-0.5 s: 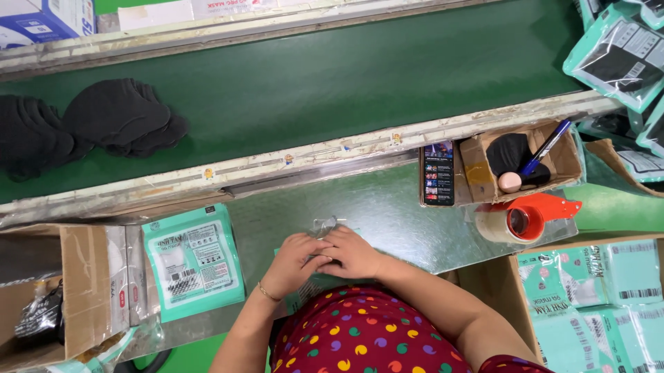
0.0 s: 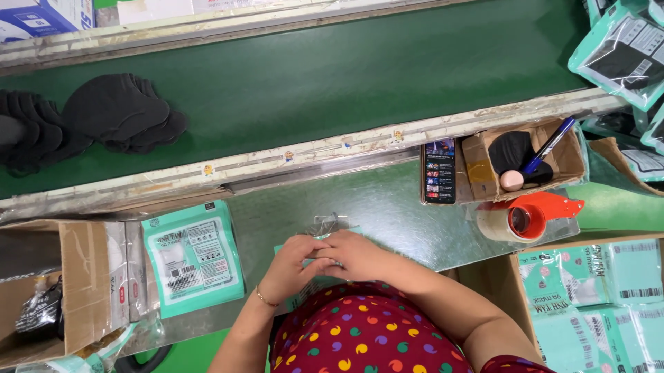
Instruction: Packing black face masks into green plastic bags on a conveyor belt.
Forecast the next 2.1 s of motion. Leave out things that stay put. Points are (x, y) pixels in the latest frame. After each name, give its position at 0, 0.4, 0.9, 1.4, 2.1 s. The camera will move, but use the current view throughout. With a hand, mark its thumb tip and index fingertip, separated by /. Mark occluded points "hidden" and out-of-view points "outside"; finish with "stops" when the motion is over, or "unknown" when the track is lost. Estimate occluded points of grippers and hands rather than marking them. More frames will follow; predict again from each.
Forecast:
stack of black face masks: (118, 110) (118, 110) (118, 110) (118, 110) (295, 240)
left hand: (327, 261)/(328, 250) (326, 260)/(337, 242) (345, 273)/(352, 251) (296, 188)/(285, 172) (324, 231)/(337, 202)
right hand: (324, 272)/(312, 259) (330, 279)/(323, 265) (343, 272)/(328, 258) (330, 258)/(318, 228) (344, 208)/(348, 180)

